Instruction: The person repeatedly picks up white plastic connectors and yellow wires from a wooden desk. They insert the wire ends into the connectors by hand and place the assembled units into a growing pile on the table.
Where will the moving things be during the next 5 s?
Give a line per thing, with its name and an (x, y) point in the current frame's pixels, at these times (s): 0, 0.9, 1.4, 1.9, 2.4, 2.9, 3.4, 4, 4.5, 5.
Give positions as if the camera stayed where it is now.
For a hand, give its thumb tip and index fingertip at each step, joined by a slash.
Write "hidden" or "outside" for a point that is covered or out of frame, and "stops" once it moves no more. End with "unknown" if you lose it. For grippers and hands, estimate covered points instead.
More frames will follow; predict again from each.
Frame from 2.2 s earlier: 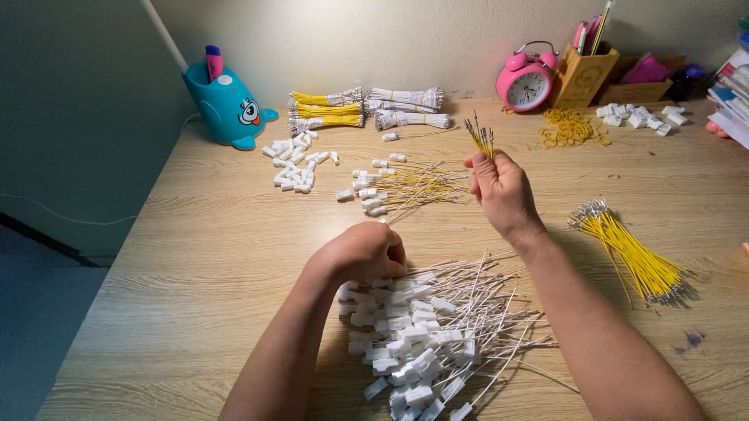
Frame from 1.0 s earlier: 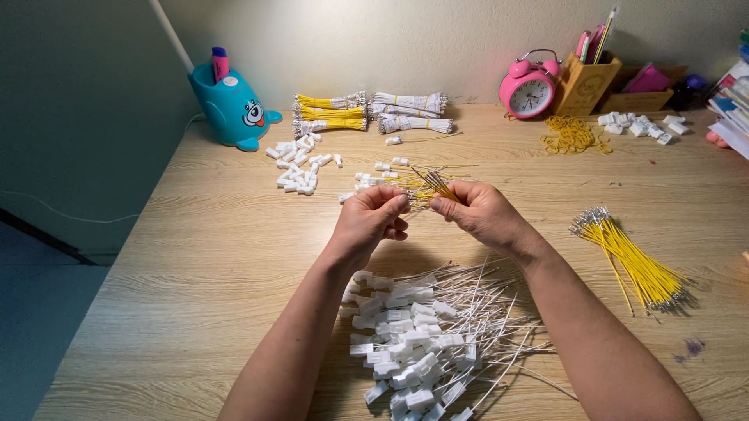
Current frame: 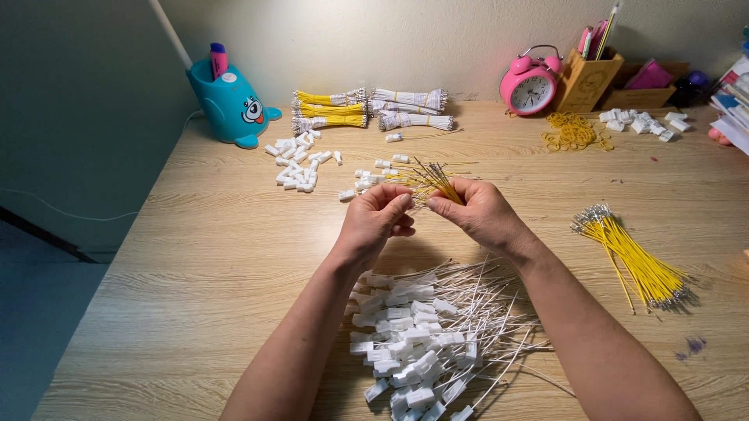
bunch of yellow wires: (444, 186) (447, 184) (444, 188) (434, 192) (438, 179) (490, 161) (504, 163) (484, 179) (438, 187) (444, 194)
white connector with wire: (410, 199) (411, 200) (414, 202) (418, 204) (404, 198) (382, 227) (382, 227) (382, 227) hidden hidden
white connector with wire: hidden hidden hidden hidden hidden hidden (391, 278) (396, 246) (412, 198) (408, 211)
left hand: (409, 195)/(410, 192) (405, 197)/(406, 182) (408, 200)/(410, 189) (409, 202)/(411, 193) (402, 195)/(402, 186) (384, 208)/(385, 195) (396, 284)/(399, 263) (405, 249)/(413, 233) (415, 191)/(417, 187) (412, 196)/(416, 200)
right hand: (430, 202)/(434, 203) (434, 195)/(444, 209) (436, 202)/(441, 210) (431, 207)/(435, 211) (435, 184)/(437, 205) (491, 162)/(478, 172) (501, 168)/(485, 172) (468, 181)/(465, 196) (432, 192)/(442, 213) (429, 202)/(433, 210)

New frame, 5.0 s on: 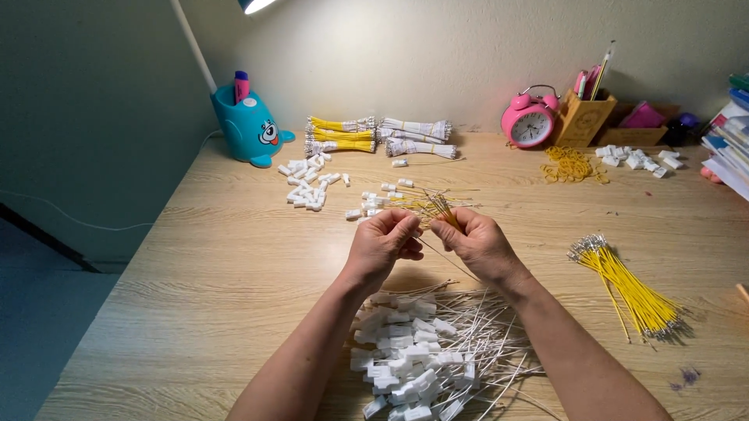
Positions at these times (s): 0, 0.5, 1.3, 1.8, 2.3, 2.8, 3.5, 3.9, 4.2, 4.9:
bunch of yellow wires: (446, 215) (459, 215) (454, 218) (453, 218) (450, 220) (445, 221) (443, 222) (441, 224) (462, 204) (500, 191)
white connector with wire: (412, 230) (405, 222) (409, 225) (408, 225) (418, 229) (421, 228) (421, 227) (423, 229) (392, 216) (383, 230)
left hand: (416, 216)/(419, 221) (398, 213)/(405, 207) (401, 220)/(406, 205) (399, 220)/(405, 203) (408, 224)/(410, 205) (413, 223)/(411, 210) (415, 221)/(413, 208) (416, 224)/(415, 210) (387, 210)/(381, 197) (385, 307)/(386, 296)
right hand: (432, 223)/(436, 230) (442, 226)/(444, 226) (441, 232)/(442, 229) (442, 231)/(442, 229) (440, 230)/(444, 231) (439, 231)/(444, 232) (435, 231)/(439, 232) (434, 232)/(437, 232) (454, 208)/(448, 219) (493, 191)/(483, 195)

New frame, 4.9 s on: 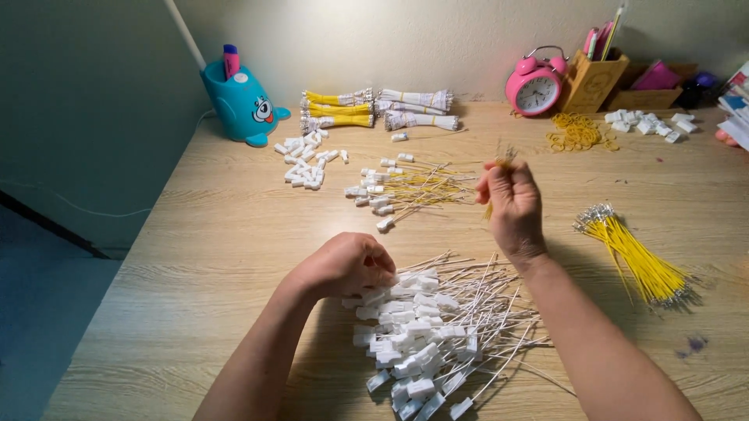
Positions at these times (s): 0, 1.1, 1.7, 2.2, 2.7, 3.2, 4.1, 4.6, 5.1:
bunch of yellow wires: (504, 165) (459, 193) (452, 196) (467, 189) (460, 189) (464, 196) (466, 195) (460, 199) (455, 202)
white connector with wire: (387, 277) (403, 203) (408, 201) (413, 200) (407, 195) (415, 202) (414, 202) (416, 202) (423, 207)
left hand: (388, 286)/(389, 275) (408, 197)/(413, 190) (413, 192)/(414, 188) (413, 193)/(417, 189) (403, 193)/(405, 181) (407, 200)/(412, 187) (405, 197)/(413, 188) (408, 198)/(413, 190) (414, 201)/(418, 194)
right hand: (497, 165)/(487, 169) (438, 200)/(446, 216) (439, 201)/(445, 219) (447, 193)/(453, 205) (447, 198)/(448, 211) (450, 205)/(454, 212) (451, 202)/(458, 203) (442, 206)/(448, 205) (440, 207)/(446, 208)

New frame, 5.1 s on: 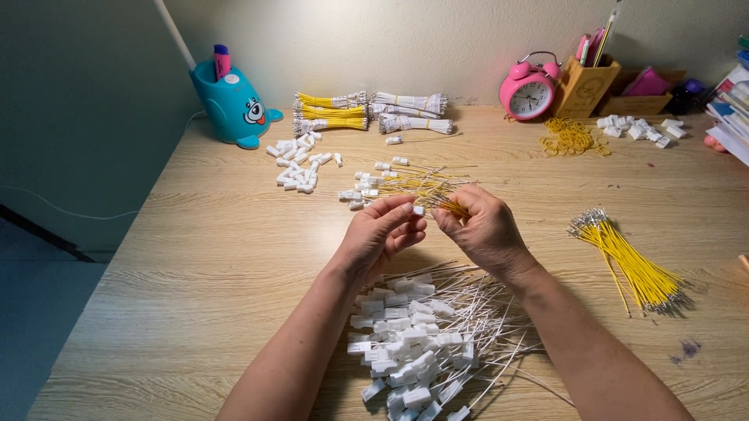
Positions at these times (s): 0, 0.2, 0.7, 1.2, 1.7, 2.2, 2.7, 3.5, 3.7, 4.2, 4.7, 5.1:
bunch of yellow wires: (451, 206) (452, 207) (456, 194) (502, 166) (480, 176) (453, 192) (441, 208) (455, 200) (456, 200) (455, 204) (450, 208) (445, 209)
white connector with wire: (418, 210) (420, 211) (410, 199) (389, 212) (369, 225) hidden hidden hidden hidden hidden hidden hidden
white connector with wire: hidden hidden hidden (363, 269) (369, 271) (392, 212) (412, 212) (405, 212) (408, 213) (410, 214) (414, 216) (419, 217)
left hand: (409, 204)/(413, 197) (412, 205)/(415, 198) (407, 195)/(407, 185) (372, 243)/(378, 220) (360, 283)/(365, 265) (390, 215)/(390, 205) (413, 207)/(415, 203) (401, 206)/(406, 202) (404, 207)/(410, 204) (401, 207)/(410, 204) (406, 209)/(412, 205) (413, 211)/(418, 208)
right hand: (435, 211)/(442, 212) (434, 212)/(440, 211) (445, 196)/(445, 210) (491, 166)/(484, 180) (472, 178)/(463, 190) (449, 195)/(447, 207) (432, 218)/(435, 221) (442, 210)/(446, 218) (440, 202)/(445, 206) (442, 215)/(443, 219) (441, 216)/(444, 221) (436, 218)/(441, 223)

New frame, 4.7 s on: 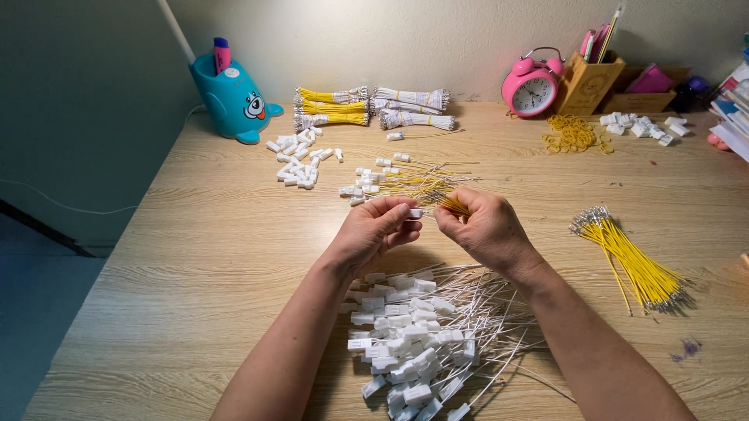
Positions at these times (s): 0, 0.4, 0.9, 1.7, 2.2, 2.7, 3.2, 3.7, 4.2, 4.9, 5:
bunch of yellow wires: (452, 205) (446, 206) (442, 196) (483, 172) (473, 178) (456, 198) (447, 200) (458, 186) (457, 197) (453, 201) (452, 202)
white connector with wire: hidden hidden hidden (379, 279) (379, 274) (402, 211) (415, 213) (415, 214) (410, 207) (416, 210) (416, 210)
left hand: (407, 206)/(413, 202) (414, 208)/(419, 205) (408, 200)/(412, 193) (379, 287)/(374, 271) (378, 285)/(375, 272) (405, 209)/(408, 201) (417, 207)/(419, 206) (417, 205)/(418, 207) (405, 198)/(407, 196) (409, 202)/(414, 200) (408, 203)/(413, 200)
right hand: (442, 213)/(445, 218) (437, 215)/(442, 220) (435, 198)/(434, 210) (478, 175)/(473, 191) (468, 182)/(465, 201) (439, 203)/(444, 213) (433, 210)/(436, 220) (445, 193)/(445, 205) (441, 202)/(443, 208) (442, 210)/(448, 218) (441, 213)/(444, 219)

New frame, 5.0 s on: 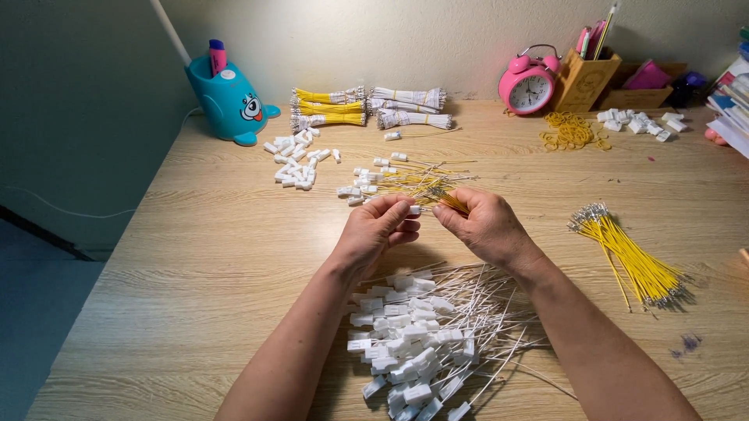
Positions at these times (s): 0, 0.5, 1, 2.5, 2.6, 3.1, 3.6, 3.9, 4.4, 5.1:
white connector with wire: hidden hidden hidden (393, 206) (409, 206) (412, 209) (410, 207) (411, 207) (415, 210) (423, 212)
right hand: (440, 211)/(443, 218) (438, 213)/(442, 220) (434, 209)/(438, 217) (440, 196)/(446, 212) (438, 197)/(443, 213) (436, 202)/(440, 213) (441, 210)/(443, 216) stops

